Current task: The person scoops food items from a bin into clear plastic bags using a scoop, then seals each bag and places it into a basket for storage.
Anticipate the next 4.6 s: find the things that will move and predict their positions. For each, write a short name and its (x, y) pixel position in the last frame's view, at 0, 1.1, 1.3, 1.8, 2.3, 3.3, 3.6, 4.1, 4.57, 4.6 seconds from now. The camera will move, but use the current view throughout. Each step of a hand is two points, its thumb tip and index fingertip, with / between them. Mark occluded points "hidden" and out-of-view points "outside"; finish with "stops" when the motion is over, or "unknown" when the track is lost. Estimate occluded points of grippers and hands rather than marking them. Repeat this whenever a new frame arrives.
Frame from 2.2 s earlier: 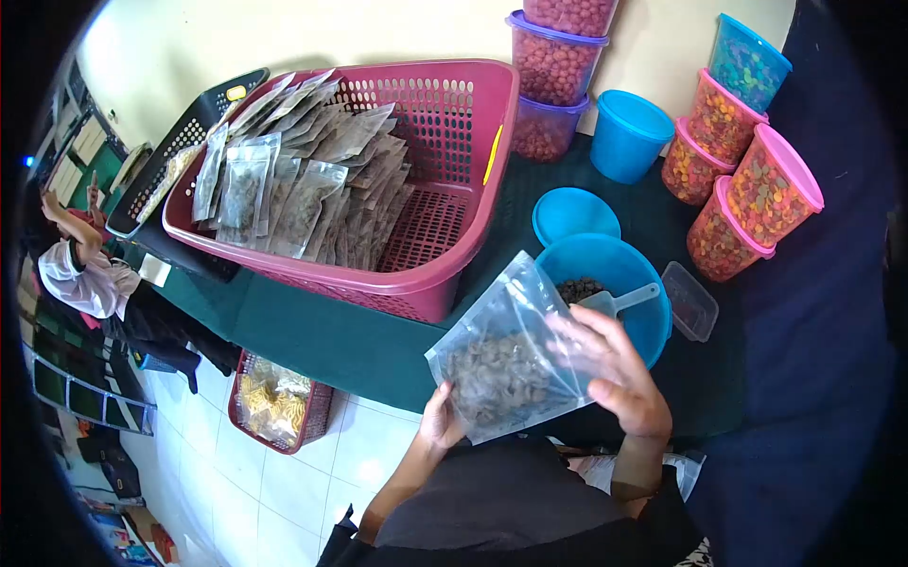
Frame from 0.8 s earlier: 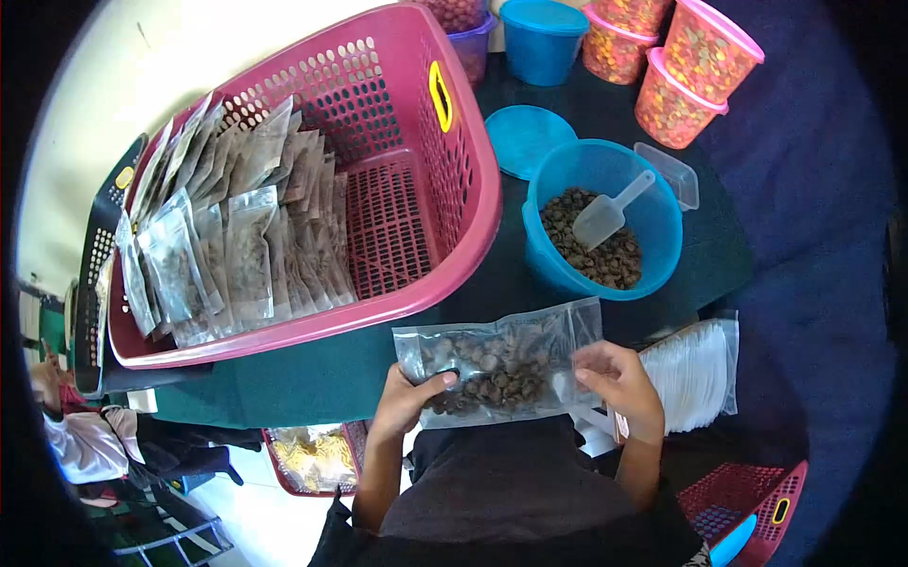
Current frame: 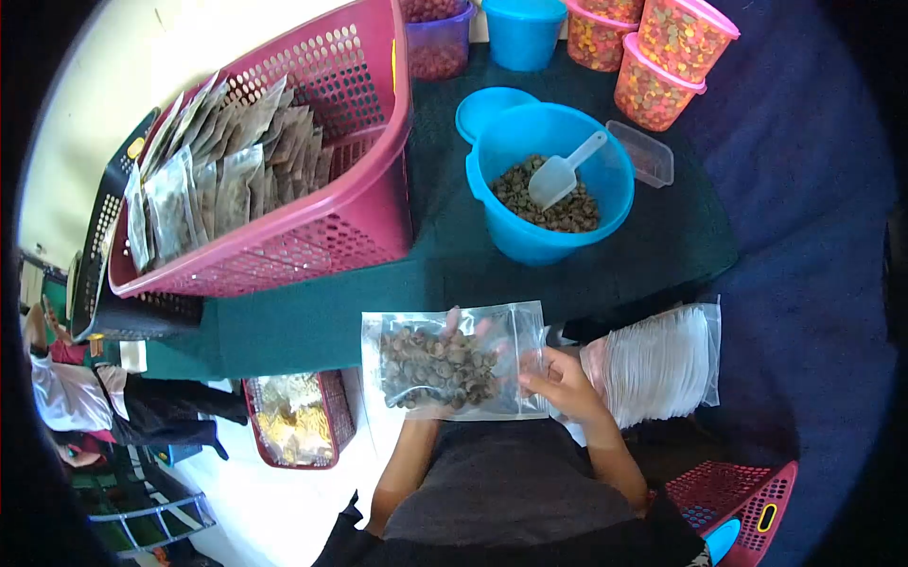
clear zip bag filled with brown snacks: (454, 363) (462, 400) (460, 390) (448, 357) (438, 319) (455, 385) (451, 398) (428, 383) (417, 334) (416, 331)
left hand: (405, 336)/(459, 313) (465, 403)/(464, 367) (471, 398)/(463, 358) unknown
right hand: (522, 377)/(517, 366) (528, 377)/(517, 371) (530, 368)/(521, 361) (522, 304)/(520, 308) (522, 279)/(519, 276) (533, 351)/(526, 345) (520, 358)/(515, 353) (500, 347)/(492, 341) (492, 321)/(485, 316) (491, 320)/(486, 314)

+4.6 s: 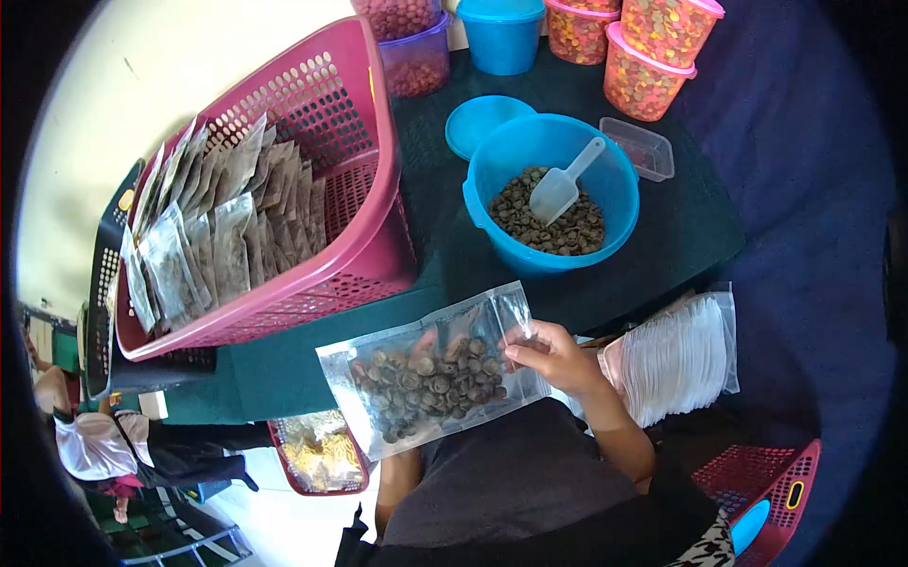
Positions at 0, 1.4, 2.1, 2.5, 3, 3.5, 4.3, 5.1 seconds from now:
clear zip bag filled with brown snacks: (433, 373) (490, 412) (487, 446) (445, 453) (359, 459) (307, 459) (340, 458) (407, 459)
left hand: (428, 401)/(458, 348) (441, 415)/(500, 374) (428, 451)/(486, 411) unknown
right hand: (507, 352)/(501, 346) (559, 393)/(551, 383) (562, 423)/(559, 420) (522, 433)/(517, 429) (432, 462)/(425, 445) (379, 470)/(373, 452) (399, 454)/(396, 438) (460, 391)/(464, 406)

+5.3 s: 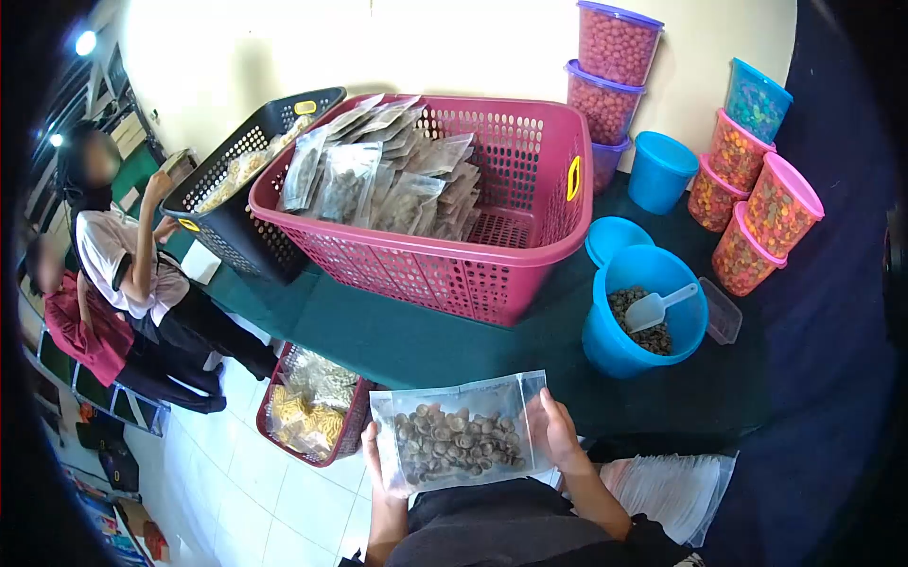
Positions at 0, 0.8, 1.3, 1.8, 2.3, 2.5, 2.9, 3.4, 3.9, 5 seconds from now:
clear zip bag filled with brown snacks: (461, 434) (461, 281) (510, 143) (515, 246) (505, 254) (506, 260) (497, 240) stops
left hand: (368, 425)/(410, 407) (308, 409)/(350, 313) (293, 266)/(297, 256) (320, 231)/(328, 224) (330, 238)/(339, 236) (326, 244)/(334, 243) (312, 254)/(321, 254) (339, 286)/(338, 276) (534, 464)/(543, 500) (619, 461)/(612, 479)
right hand: (547, 388)/(524, 414) (506, 337)/(513, 283) (526, 145)/(517, 140) (524, 236)/(531, 245) (511, 244)/(519, 253) (512, 252)/(520, 259) (505, 227)/(517, 227) (489, 209)/(496, 197) (524, 446)/(530, 444) (611, 502)/(603, 498)

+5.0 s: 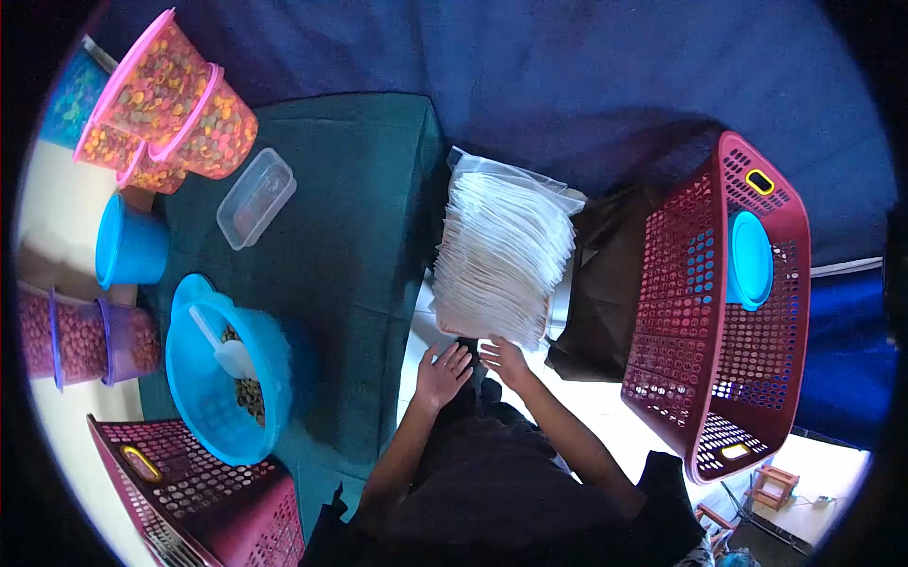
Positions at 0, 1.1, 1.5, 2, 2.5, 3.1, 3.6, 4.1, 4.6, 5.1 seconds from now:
clear zip bag: hidden (455, 363) (468, 422) (427, 531) outside (280, 536) (294, 537) (274, 524) (285, 528) (311, 552)
left hand: (433, 344)/(458, 344) (419, 379)/(421, 367) (426, 441)/(426, 424) (421, 566)/(417, 529) outside/(272, 527) outside/(257, 493) outside/(268, 524) (305, 545)/(296, 536) (306, 543)/(283, 534) (375, 566)/(271, 550)
right hand: (490, 339)/(484, 341) (499, 428)/(492, 435) (539, 425)/(537, 428) (424, 516)/(408, 480) (303, 551)/(268, 520) (283, 519)/(256, 519) (296, 526)/(283, 536) (286, 540)/(278, 543) (291, 525)/(278, 516) (314, 551)/(300, 542)

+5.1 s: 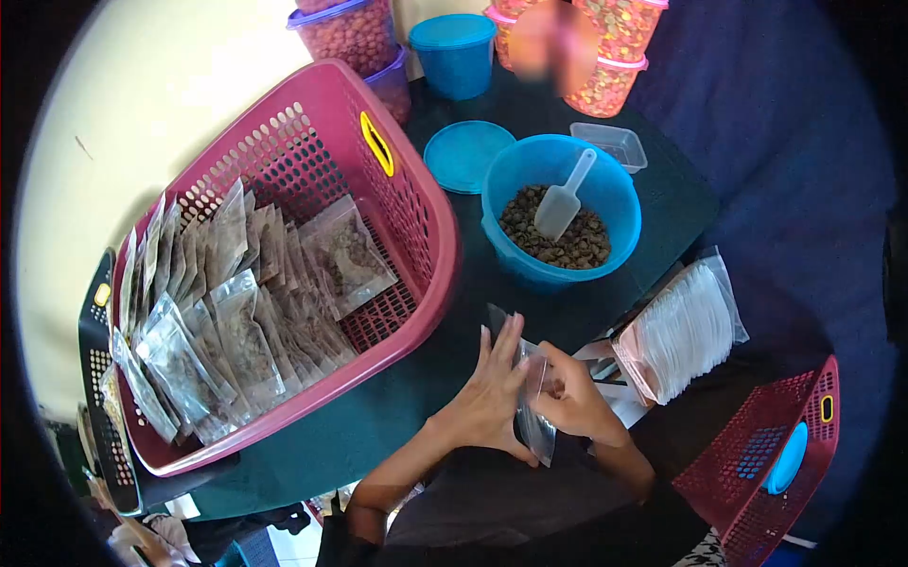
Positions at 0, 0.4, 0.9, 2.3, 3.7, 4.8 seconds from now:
clear zip bag: (528, 390) (538, 368) (549, 352) (570, 321) (566, 331) (590, 285)
translucent plastic scoop: (562, 201) (562, 201) (562, 201) (556, 226) (551, 231) (554, 183)
left hand: (539, 455)/(534, 347) (574, 424)/(548, 336) (598, 399)/(470, 310) (512, 349)/(548, 256) (495, 352)/(541, 259) (496, 241)/(604, 202)
right hand: (530, 392)/(533, 370) (577, 364)/(577, 330) (621, 210)/(623, 196) (568, 215)/(554, 208) (565, 211)/(568, 216) (530, 149)/(557, 157)

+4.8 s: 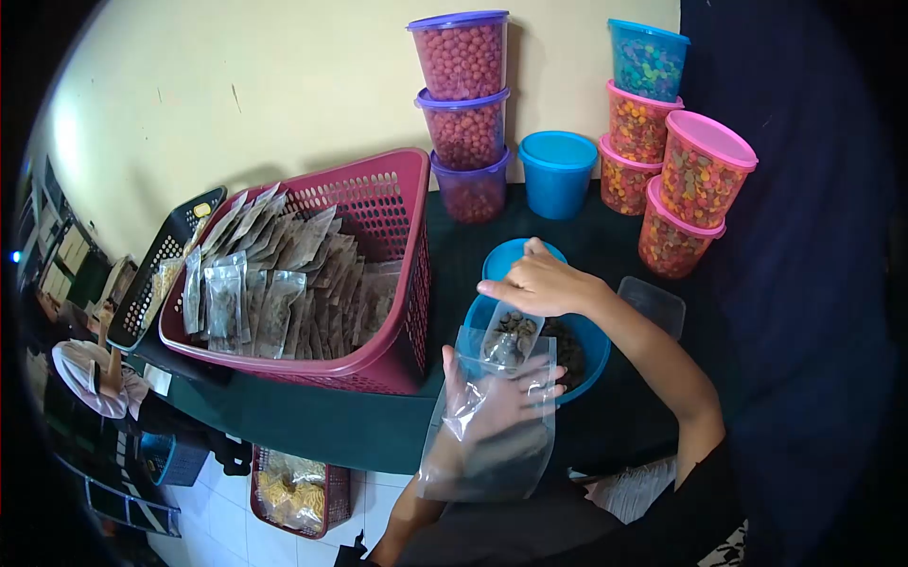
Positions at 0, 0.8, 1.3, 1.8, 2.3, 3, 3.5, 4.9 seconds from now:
clear zip bag: (492, 415) (492, 415) (493, 411) (479, 406) (465, 401) (459, 387) (459, 394) (478, 389)
translucent plastic scoop: (514, 326) (492, 357) (493, 346) (490, 328) (517, 278) (551, 332) (558, 328) (532, 288)
left hand: (438, 347)/(548, 359) (425, 358)/(534, 351) (426, 357)/(533, 349) unknown
right hand: (485, 293)/(527, 306) (459, 353)/(492, 321) (461, 354)/(495, 317) (457, 330)/(493, 299) (523, 267)/(533, 254) (559, 330)/(553, 319) (563, 326)/(563, 318) (541, 256)/(552, 264)

